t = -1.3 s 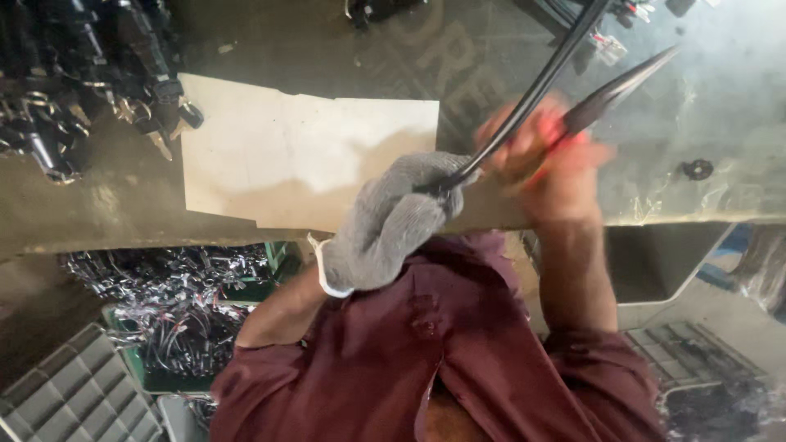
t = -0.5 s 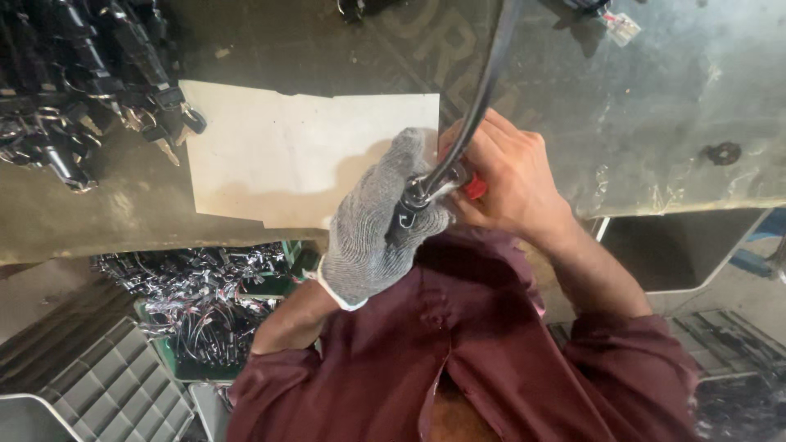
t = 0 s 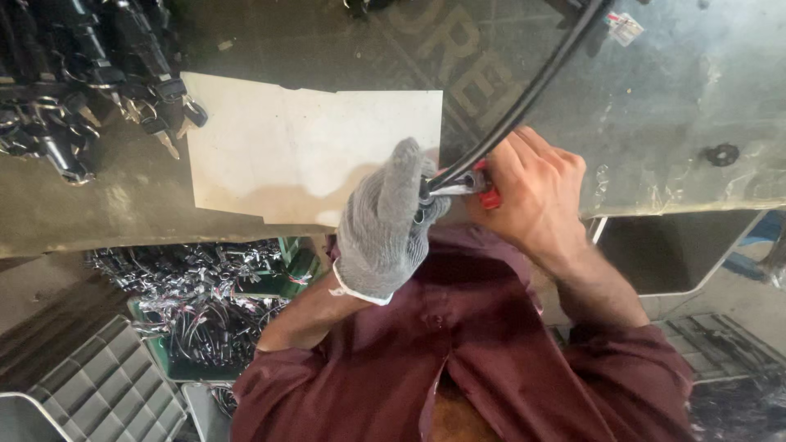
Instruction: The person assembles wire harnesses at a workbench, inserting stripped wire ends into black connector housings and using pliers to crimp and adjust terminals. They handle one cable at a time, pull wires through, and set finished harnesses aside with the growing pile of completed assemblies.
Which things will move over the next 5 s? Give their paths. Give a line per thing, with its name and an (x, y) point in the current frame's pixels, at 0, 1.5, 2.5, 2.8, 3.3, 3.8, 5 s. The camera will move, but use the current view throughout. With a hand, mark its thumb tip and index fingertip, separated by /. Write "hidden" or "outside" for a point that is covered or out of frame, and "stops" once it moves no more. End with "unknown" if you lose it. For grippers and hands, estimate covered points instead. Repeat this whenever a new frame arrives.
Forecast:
red and yellow long-nose pliers: (481, 184) (491, 106) stops
black key switch harness 1: (452, 174) (169, 57) stops
black key switch harness 2: hidden hidden (416, 179) (395, 182) (586, 294) (420, 149) (422, 157)
left hand: (435, 198)/(406, 152) (382, 91)/(338, 12) (400, 170)/(431, 152) (390, 209)/(416, 165) (548, 318)/(557, 290) (426, 167)/(441, 142) (430, 178)/(435, 140)
right hand: (462, 182)/(484, 158) outside (455, 203)/(456, 195) (434, 183)/(435, 162) (784, 346)/outside (425, 205)/(438, 127) (457, 176)/(447, 139)

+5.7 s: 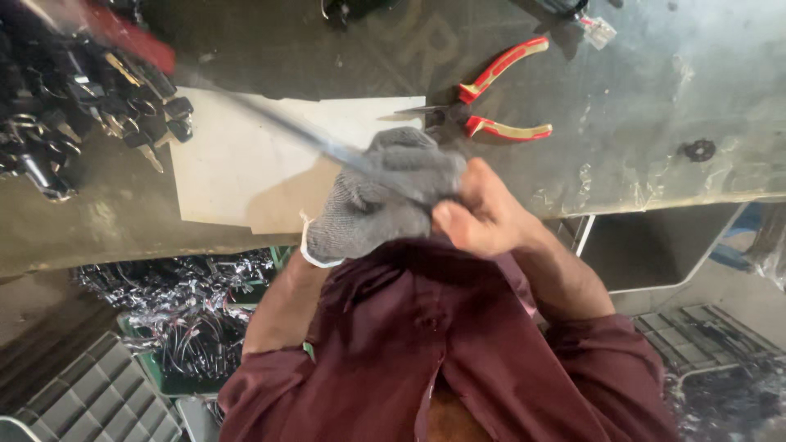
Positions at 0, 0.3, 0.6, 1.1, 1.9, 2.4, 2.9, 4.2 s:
red and yellow long-nose pliers: (473, 110) (473, 110) (473, 110) (479, 109) (470, 166) (475, 183) (467, 178) (481, 108)
black key switch harness 2: (411, 193) (417, 178) (439, 138) (416, 137) (436, 192) (435, 183) (436, 168) hidden
left hand: (431, 226)/(450, 180) (437, 219)/(442, 204) (433, 188)/(439, 123) (400, 173)/(415, 141) (428, 235)/(411, 138) (430, 200)/(394, 154) (435, 206)/(403, 131) (339, 102)/(267, 17)
right hand: (441, 213)/(413, 195) (439, 219)/(410, 201) (461, 166)/(466, 130) (459, 147)/(497, 89) (428, 167)/(462, 142) (448, 169)/(470, 153) (435, 173)/(466, 152) (508, 11)/(505, 14)

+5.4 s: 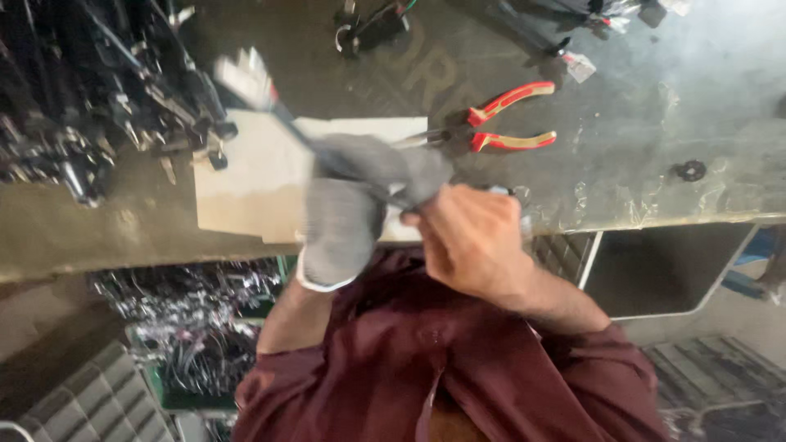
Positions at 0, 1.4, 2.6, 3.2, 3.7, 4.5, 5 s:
red and yellow long-nose pliers: (481, 129) (481, 129) (481, 129) (481, 129) (481, 129) (481, 129) (488, 150)
black key switch harness 3: (387, 194) (410, 190) (400, 145) (415, 155) (424, 165) (402, 142) (423, 156)
left hand: (351, 181)/(367, 165) (431, 204)/(416, 176) (429, 172)/(412, 111) (432, 185)/(411, 119) (449, 215)/(459, 167) (411, 174)/(419, 134) (415, 187)/(427, 161)
right hand: (404, 213)/(419, 205) (450, 194)/(438, 157) (432, 177)/(432, 142) (445, 178)/(437, 161) (450, 194)/(426, 175) (430, 205)/(444, 155) (470, 188)/(491, 128)

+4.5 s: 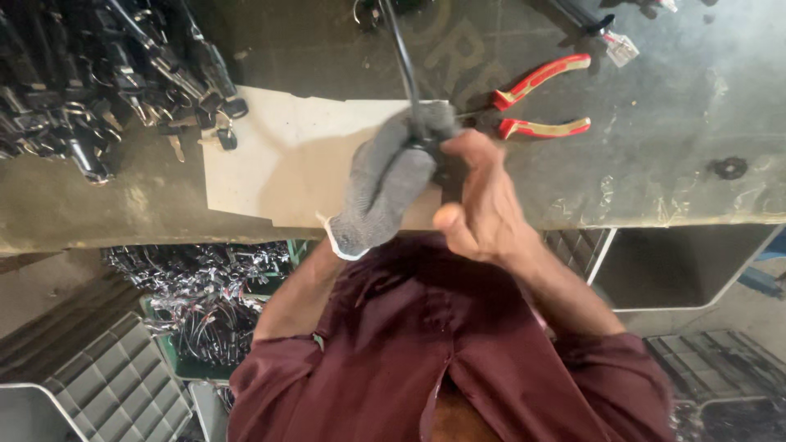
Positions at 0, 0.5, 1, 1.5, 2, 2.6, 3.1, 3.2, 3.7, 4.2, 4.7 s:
red and yellow long-nose pliers: (506, 115) (511, 137) (502, 167) (486, 179) (482, 173) (484, 185) (476, 193) (476, 195) (476, 137) (500, 110) (500, 110)
black key switch harness 3: (420, 125) (442, 142) (461, 189) (455, 188) (443, 177) (456, 170) (474, 221) (471, 218) (317, 157) (274, 115) (224, 65)
left hand: (429, 161)/(439, 118) (433, 175)/(446, 148) (468, 225)/(462, 159) (460, 226)/(454, 150) (453, 215)/(436, 136) (422, 191)/(424, 143) (458, 264)/(473, 182) (457, 263)/(471, 177) (341, 152)/(298, 79) (363, 95)/(295, 8) (478, 178)/(472, 130)
right hand: (447, 194)/(464, 141) (488, 175)/(515, 112) (482, 169)/(483, 145) (465, 161)/(481, 139) (461, 175)/(477, 145) (477, 180)/(491, 161) (426, 180)/(467, 168) (425, 180)/(468, 169) (435, 163)/(482, 112) outside/(542, 13) (571, 102)/(571, 85)

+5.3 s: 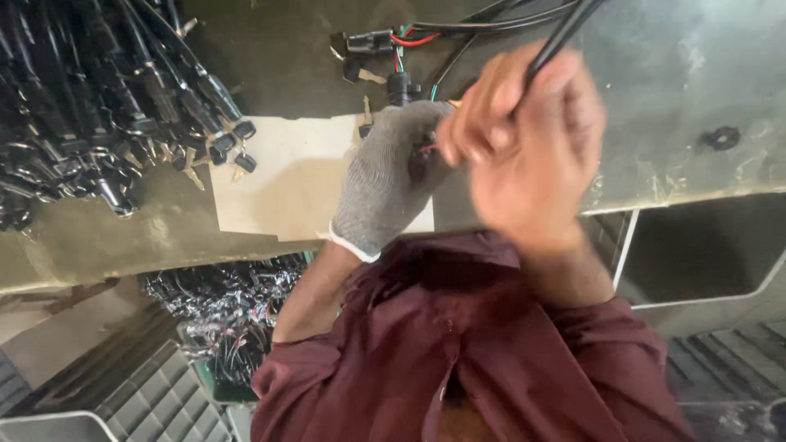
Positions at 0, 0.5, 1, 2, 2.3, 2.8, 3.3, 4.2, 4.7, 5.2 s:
black key switch harness 4: (461, 135) (359, 172) (361, 177) (365, 113) (342, 129) (363, 171) (363, 164) (362, 154) (382, 141) (373, 142)
left hand: (447, 167)/(439, 123) (222, 146)/(263, 86) (318, 151)/(345, 114) (339, 152)/(391, 129) (355, 130)/(347, 102) (386, 178)/(353, 167) (393, 172)/(358, 150) (394, 161)/(361, 135) (391, 161)/(362, 114) (401, 179)/(404, 124)
right hand: (543, 79)/(491, 116) (373, 196)/(391, 187) (381, 189)/(402, 168) unknown

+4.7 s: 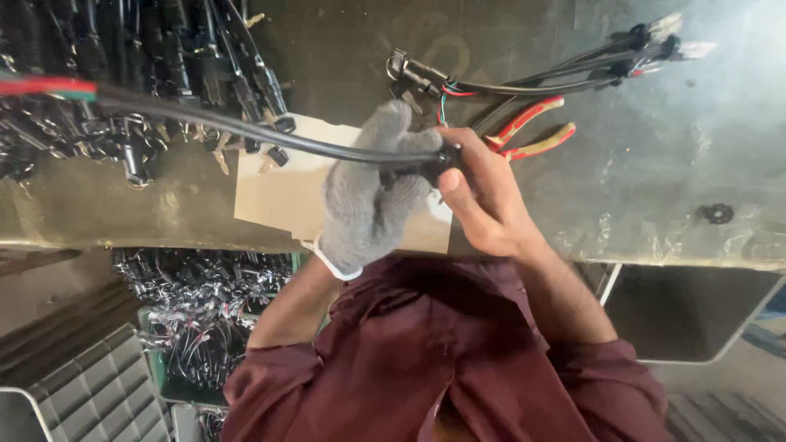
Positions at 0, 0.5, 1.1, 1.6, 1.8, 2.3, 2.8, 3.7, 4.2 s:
red and yellow long-nose pliers: (505, 145) (505, 145) (505, 145) (505, 159) (547, 155) (503, 178) (498, 187) (493, 202) (487, 197)
black key switch harness 4: (418, 160) (410, 159) (429, 137) (393, 123) (386, 128) (454, 196) (462, 197) (464, 193) (471, 179)
left hand: (425, 180)/(407, 131) (432, 199)/(448, 148) (427, 169)/(439, 137) (385, 151)/(397, 119) (376, 159)/(404, 137) (429, 198)/(434, 155) (442, 215)/(443, 159) (440, 211)/(439, 162) (454, 212)/(443, 147)
right hand: (440, 175)/(432, 146) (435, 177)/(410, 159) (447, 173)/(446, 129) (494, 190)/(521, 131) (532, 181)/(560, 139) (480, 168)/(494, 148) (464, 160)/(498, 157) (478, 193)/(501, 178) (460, 196)/(486, 181)

